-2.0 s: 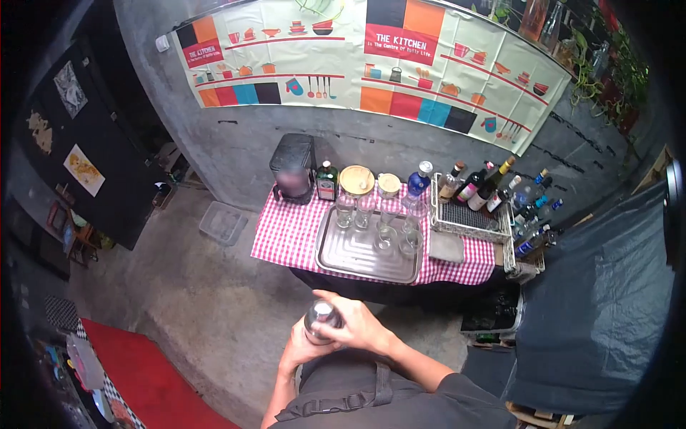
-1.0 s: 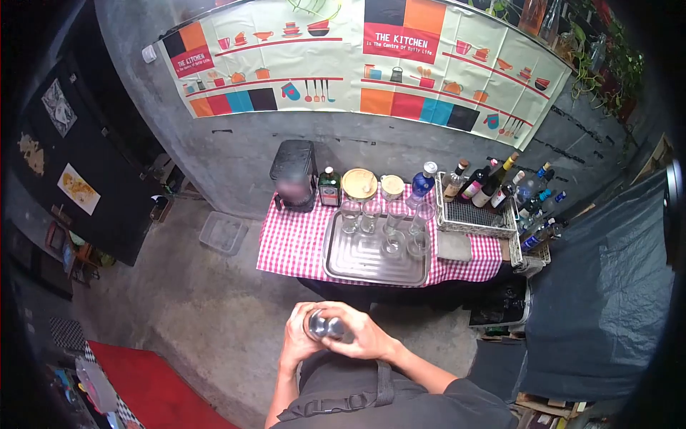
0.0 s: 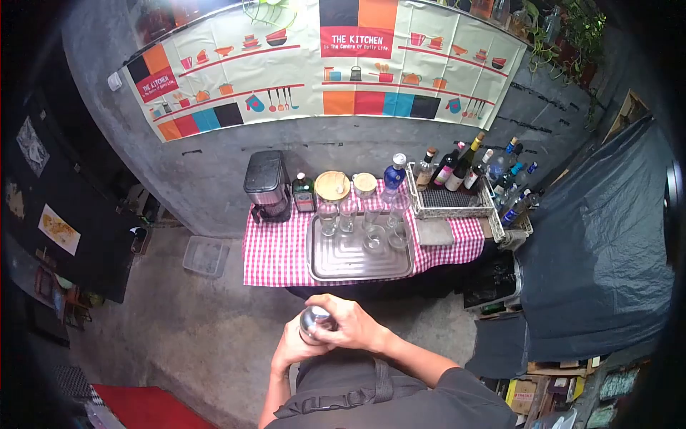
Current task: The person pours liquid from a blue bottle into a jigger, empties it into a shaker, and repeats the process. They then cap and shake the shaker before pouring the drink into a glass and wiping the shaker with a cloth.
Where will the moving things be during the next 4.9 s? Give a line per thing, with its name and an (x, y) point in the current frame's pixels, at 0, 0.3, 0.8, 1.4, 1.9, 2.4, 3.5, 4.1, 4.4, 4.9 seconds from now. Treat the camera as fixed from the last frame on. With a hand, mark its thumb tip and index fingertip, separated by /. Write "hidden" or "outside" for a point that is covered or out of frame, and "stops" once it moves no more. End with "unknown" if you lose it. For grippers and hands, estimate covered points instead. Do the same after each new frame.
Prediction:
stainless steel cocktail shaker: (315, 325) (333, 321) (351, 318) (342, 329) (342, 334) (341, 324) (344, 321) (339, 333) (336, 325) (341, 331)
left hand: (331, 348)/(324, 321) (350, 333)/(337, 304) (370, 338)/(356, 306) (362, 341)/(343, 312) (365, 348)/(347, 316) (360, 342)/(339, 311) (359, 340)/(343, 309) (361, 341)/(343, 311) (352, 337)/(335, 308) (361, 343)/(344, 311)
right hand: (313, 334)/(308, 303) (332, 333)/(319, 306) (353, 314)/(345, 290) (360, 330)/(349, 312) (347, 331)/(333, 311) (350, 315)/(339, 298) (352, 314)/(343, 294) (350, 333)/(336, 314) (356, 327)/(341, 306) (353, 331)/(342, 309)

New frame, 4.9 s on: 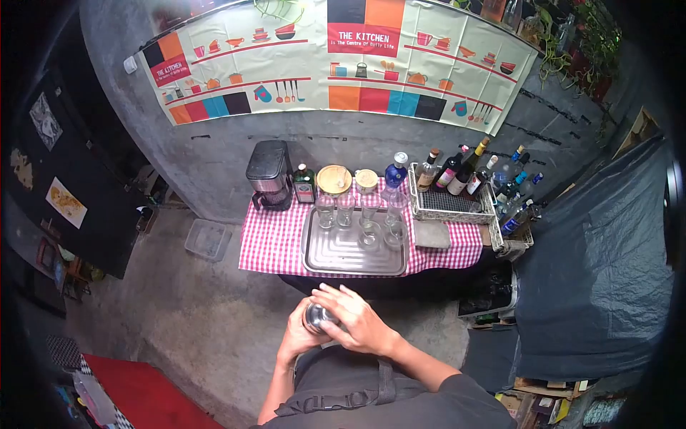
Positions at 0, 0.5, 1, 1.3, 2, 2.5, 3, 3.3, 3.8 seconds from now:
right hand: (326, 320)/(318, 296) (332, 306)/(326, 283) (339, 309)/(331, 289) (333, 301)/(326, 283) (331, 309)/(322, 291) (340, 302)/(332, 286) (335, 321)/(325, 301) (345, 309)/(335, 292) (338, 323)/(326, 305)

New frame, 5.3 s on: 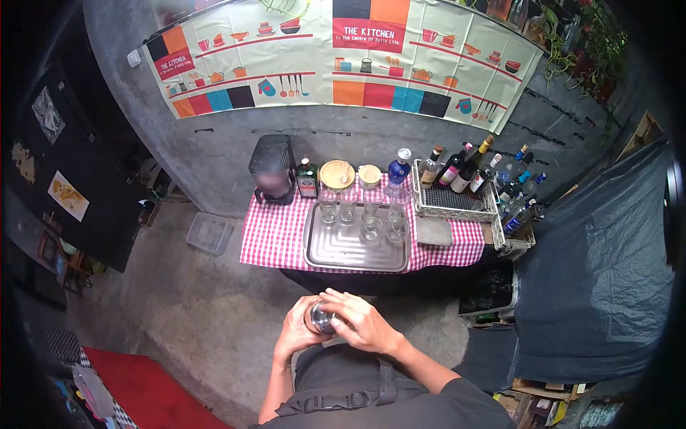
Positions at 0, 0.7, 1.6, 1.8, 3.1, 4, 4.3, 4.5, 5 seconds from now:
stainless steel cocktail shaker: (319, 317) (323, 315) (319, 315) (328, 311) (324, 313) (322, 319) (317, 318) (322, 315) (301, 314)
left hand: (336, 334)/(324, 301) (333, 333)/(323, 299) (335, 333)/(327, 298) (341, 334)/(332, 303) (335, 330)/(326, 297) (338, 339)/(329, 302) (331, 336)/(323, 297) (331, 340)/(324, 303) (312, 333)/(302, 300)
right hand: (334, 321)/(324, 304) (338, 314)/(328, 298) (334, 315)/(323, 299) (340, 299)/(332, 283) (340, 315)/(329, 298) (333, 315)/(322, 297) (331, 318)/(320, 300) (335, 303)/(327, 286) (317, 309)/(310, 295)

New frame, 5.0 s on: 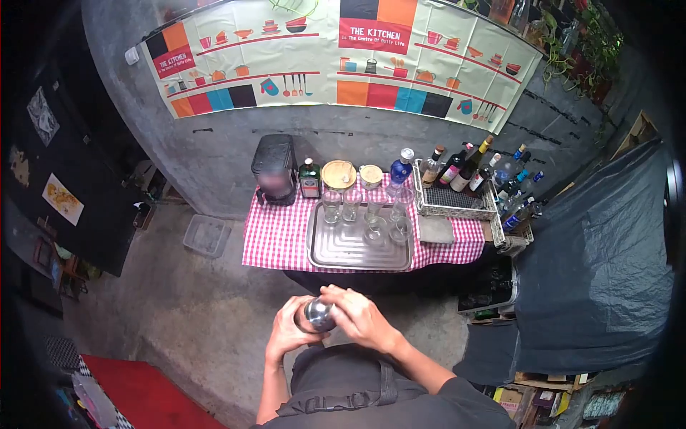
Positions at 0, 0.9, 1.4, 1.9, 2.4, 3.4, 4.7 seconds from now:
stainless steel cocktail shaker: (315, 315) (283, 315) (300, 303) (318, 289) (332, 279) (285, 295) (339, 301)
left hand: (326, 334)/(314, 301) (299, 331)/(289, 297) (314, 325)/(307, 292) (338, 304)/(326, 275) (349, 292)/(331, 265) (303, 309)/(296, 276) (350, 325)/(342, 293)
right hand: (333, 310)/(325, 296) (292, 319)/(288, 303) (305, 296)/(303, 280) (317, 286)/(305, 265) (344, 276)/(330, 260) (284, 297)/(274, 279) (345, 287)/(339, 267)

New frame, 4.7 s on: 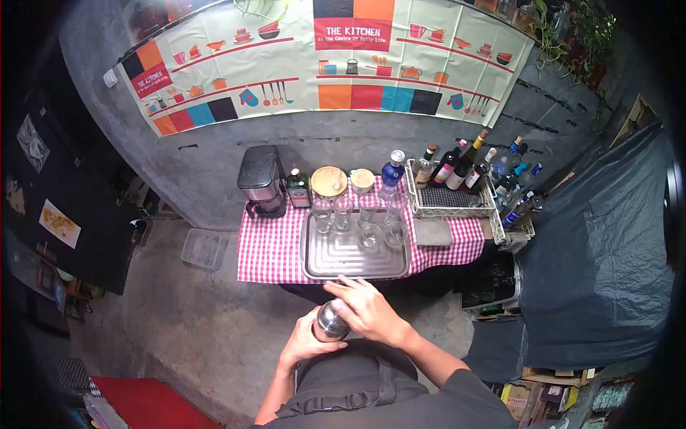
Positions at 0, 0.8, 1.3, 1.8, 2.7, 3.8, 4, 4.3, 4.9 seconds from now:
stainless steel cocktail shaker: (331, 322) (318, 316) (305, 316) (310, 321) (323, 323) (316, 330) (306, 328) (311, 334) (318, 321)
left hand: (344, 344)/(335, 311) (333, 338)/(326, 305) (322, 336)/(317, 302) (326, 336)/(322, 304) (340, 345)/(332, 312) (334, 352)/(327, 319) (325, 344)/(316, 311) (328, 350)/(324, 320) (335, 342)/(327, 308)
right hand: (335, 310)/(328, 288) (321, 305)/(314, 288) (305, 314)/(296, 292) (319, 330)/(308, 306) (327, 314)/(321, 292) (315, 317)/(309, 296) (316, 333)/(305, 313) (310, 336)/(295, 317) (322, 309)/(316, 288)

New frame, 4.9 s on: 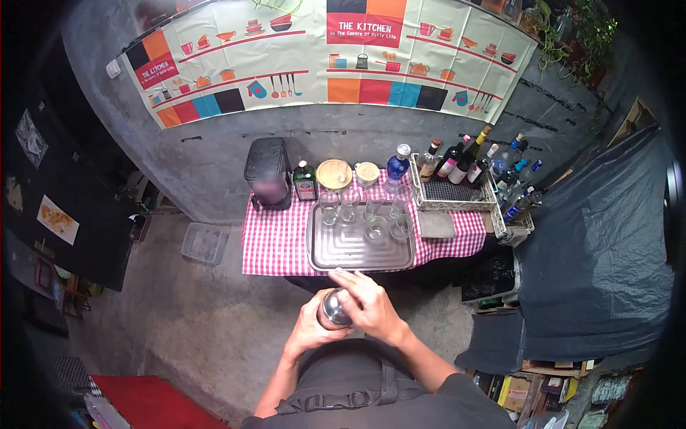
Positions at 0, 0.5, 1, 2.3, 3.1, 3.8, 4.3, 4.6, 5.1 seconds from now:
stainless steel cocktail shaker: (334, 310) (326, 321) (327, 314) (323, 322) (310, 318) (323, 320) (325, 314) (324, 319) (331, 312)
left hand: (351, 330)/(342, 297) (343, 337)/(335, 296) (342, 332)/(332, 298) (342, 339)/(331, 301) (329, 335)/(320, 298) (339, 338)/(332, 302) (340, 335)/(332, 297) (337, 337)/(330, 302) (344, 334)/(332, 296)
right hand: (341, 297)/(333, 276) (331, 322)/(318, 300) (339, 308)/(328, 288) (320, 331)/(309, 305) (314, 335)/(306, 306) (316, 329)/(309, 303) (331, 314)/(329, 290) (328, 328)/(323, 301) (328, 307)/(328, 283)

